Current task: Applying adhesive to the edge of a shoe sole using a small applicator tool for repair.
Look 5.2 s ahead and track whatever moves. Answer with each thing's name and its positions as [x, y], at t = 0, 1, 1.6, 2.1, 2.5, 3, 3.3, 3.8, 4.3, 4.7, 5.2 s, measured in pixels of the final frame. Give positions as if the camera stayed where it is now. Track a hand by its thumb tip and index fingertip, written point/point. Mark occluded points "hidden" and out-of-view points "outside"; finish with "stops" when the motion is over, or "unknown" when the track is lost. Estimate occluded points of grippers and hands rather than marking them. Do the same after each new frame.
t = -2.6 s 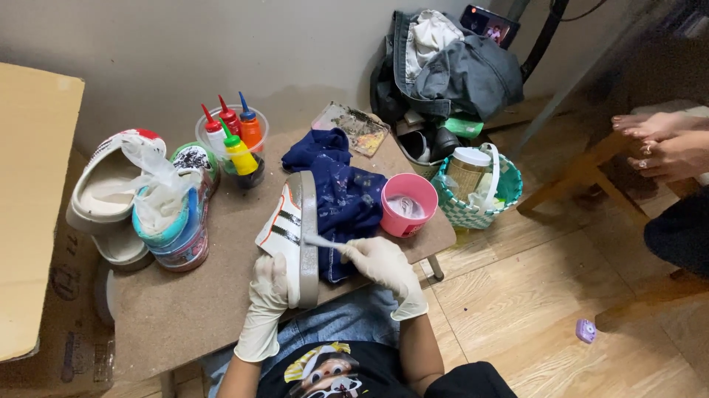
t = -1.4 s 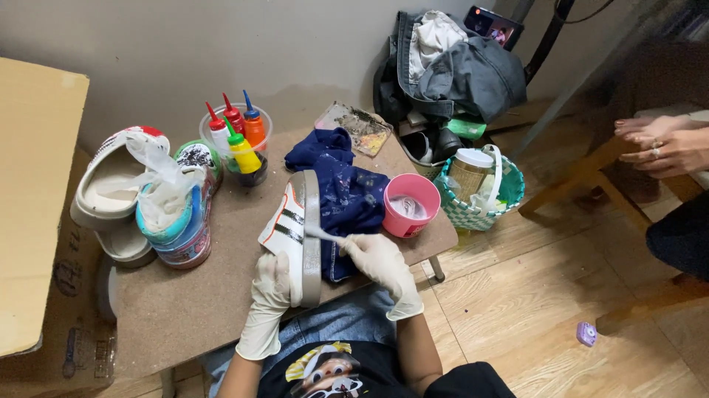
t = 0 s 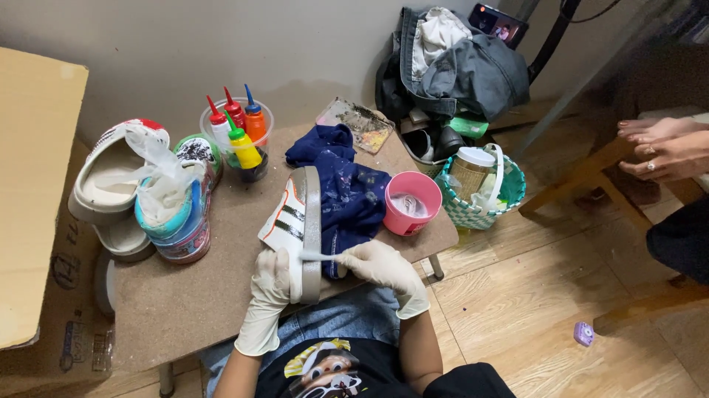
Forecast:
small white toothbrush: [326, 258] [325, 249] [322, 242] [333, 234] [327, 245] [329, 238] [329, 234] [323, 248] [321, 244] [329, 232] [327, 233]
right hand: [336, 259]/[337, 273] [335, 251]/[334, 265] [333, 242]/[335, 260] [339, 238]/[343, 243] [337, 246]/[340, 261] [336, 239]/[337, 248] [337, 238]/[337, 247] [332, 250]/[333, 263] [332, 246]/[334, 260] [337, 235]/[338, 242] [337, 237]/[338, 243]

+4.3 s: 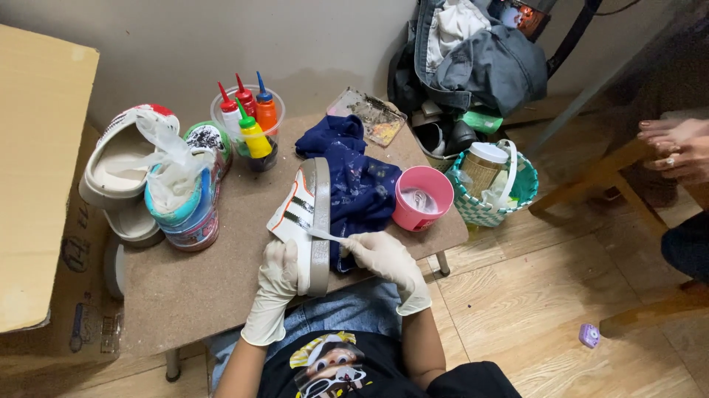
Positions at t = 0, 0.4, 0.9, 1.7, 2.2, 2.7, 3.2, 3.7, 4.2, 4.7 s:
small white toothbrush: [330, 237] [339, 224] [336, 226] [332, 232] [335, 230] [331, 247] [332, 230] [334, 238] [332, 231] [335, 239]
right hand: [341, 239]/[343, 252] [346, 228]/[347, 234] [347, 229]/[346, 236] [342, 235]/[346, 255] [341, 233]/[343, 239] [340, 247]/[342, 268] [342, 236]/[349, 256] [342, 240]/[347, 247] [344, 236]/[350, 257] [342, 239]/[354, 264]

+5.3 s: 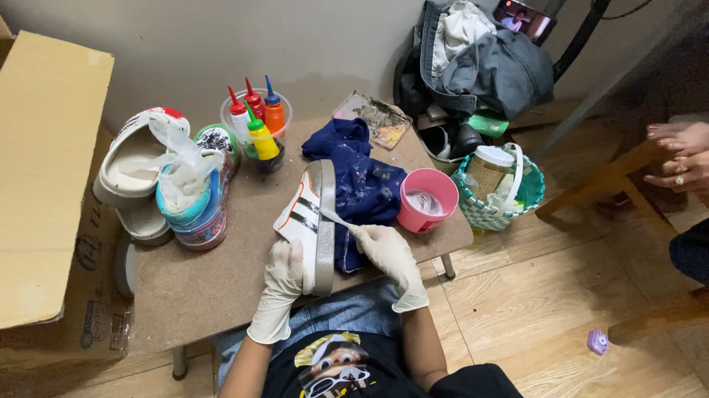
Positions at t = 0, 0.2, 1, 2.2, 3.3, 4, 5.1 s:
small white toothbrush: [342, 222] [340, 239] [344, 236] [341, 237] [344, 232] [341, 232] [338, 243]
right hand: [349, 226]/[359, 253] [350, 240]/[362, 266] [352, 239]/[361, 265] [349, 241]/[352, 262] [349, 236]/[351, 239] [349, 234]/[353, 259] [347, 246]/[355, 268]

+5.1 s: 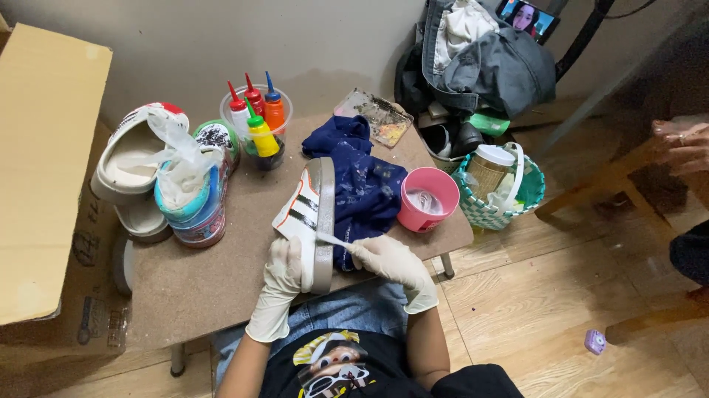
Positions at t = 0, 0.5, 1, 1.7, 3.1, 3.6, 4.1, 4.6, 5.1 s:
small white toothbrush: [339, 242] [339, 228] [340, 234] [342, 229] [352, 218] [334, 241] [341, 226] stops
left hand: [300, 250]/[298, 238] [303, 249]/[299, 237] [305, 250]/[300, 237] [302, 250]/[300, 237] [305, 251]/[300, 237] [305, 250]/[299, 239] [302, 243]/[300, 256] [301, 242]/[302, 255] [306, 252]/[299, 243]
right hand: [348, 245]/[356, 267] [345, 231]/[347, 251] [348, 238]/[353, 257] [348, 232]/[352, 254] [359, 225]/[360, 241] [344, 244]/[346, 263] [348, 231]/[345, 242] [344, 238]/[343, 251] [349, 234]/[348, 247]

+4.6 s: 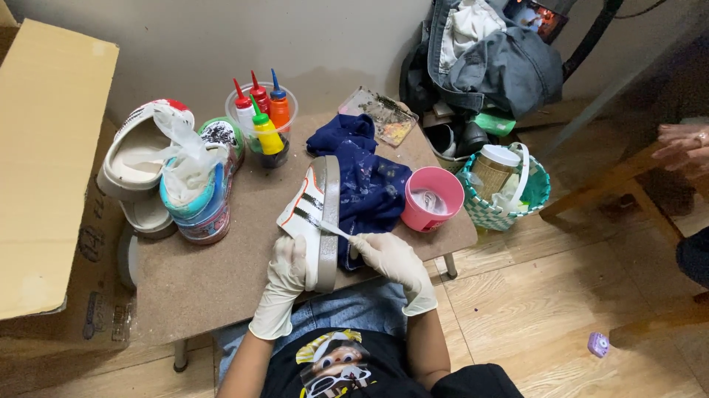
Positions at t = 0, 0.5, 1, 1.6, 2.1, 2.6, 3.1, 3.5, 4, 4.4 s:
small white toothbrush: [342, 233] [345, 228] [344, 223] [340, 235] [341, 237] [346, 229] [343, 228] [341, 238] [343, 232] [339, 250]
left hand: [305, 241]/[306, 253] [309, 250]/[302, 242] [308, 247]/[301, 240] [307, 244]/[301, 243] [304, 249]/[303, 236] stops
right hand: [349, 237]/[347, 250] [353, 233]/[352, 246] [353, 227]/[355, 233] [347, 239]/[347, 252] [349, 241]/[350, 253] [353, 233]/[355, 246] [351, 234]/[352, 249] [349, 242]/[353, 262] [351, 234]/[354, 258] [350, 247]/[350, 266]

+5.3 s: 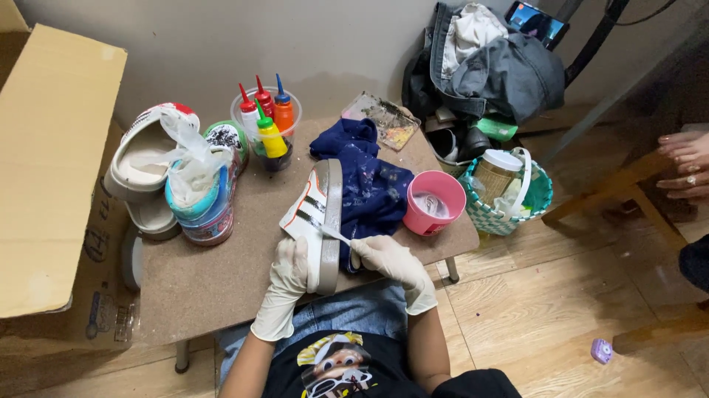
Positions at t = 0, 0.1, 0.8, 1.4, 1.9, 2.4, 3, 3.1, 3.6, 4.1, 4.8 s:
small white toothbrush: [343, 239] [344, 240] [344, 238] [352, 228] [363, 217] [350, 233] [350, 234] [351, 231] [349, 226] [345, 235] [354, 232]
left hand: [308, 251]/[304, 238] [309, 250]/[305, 237] [307, 248]/[302, 242] [309, 250]/[305, 237] [307, 245]/[304, 249] [308, 252]/[303, 239] [306, 247]/[305, 246] [304, 247]/[307, 248] [307, 243]/[306, 254] [311, 249]/[306, 240] [307, 245]/[308, 253]
right hand: [348, 242]/[353, 267] [347, 242]/[356, 268] [349, 236]/[359, 265] [362, 223]/[365, 245] [382, 214]/[386, 229] [357, 229]/[374, 237] [356, 238]/[361, 247] [357, 238]/[362, 246] [353, 233]/[356, 235] [351, 241]/[351, 244] [357, 234]/[367, 260]

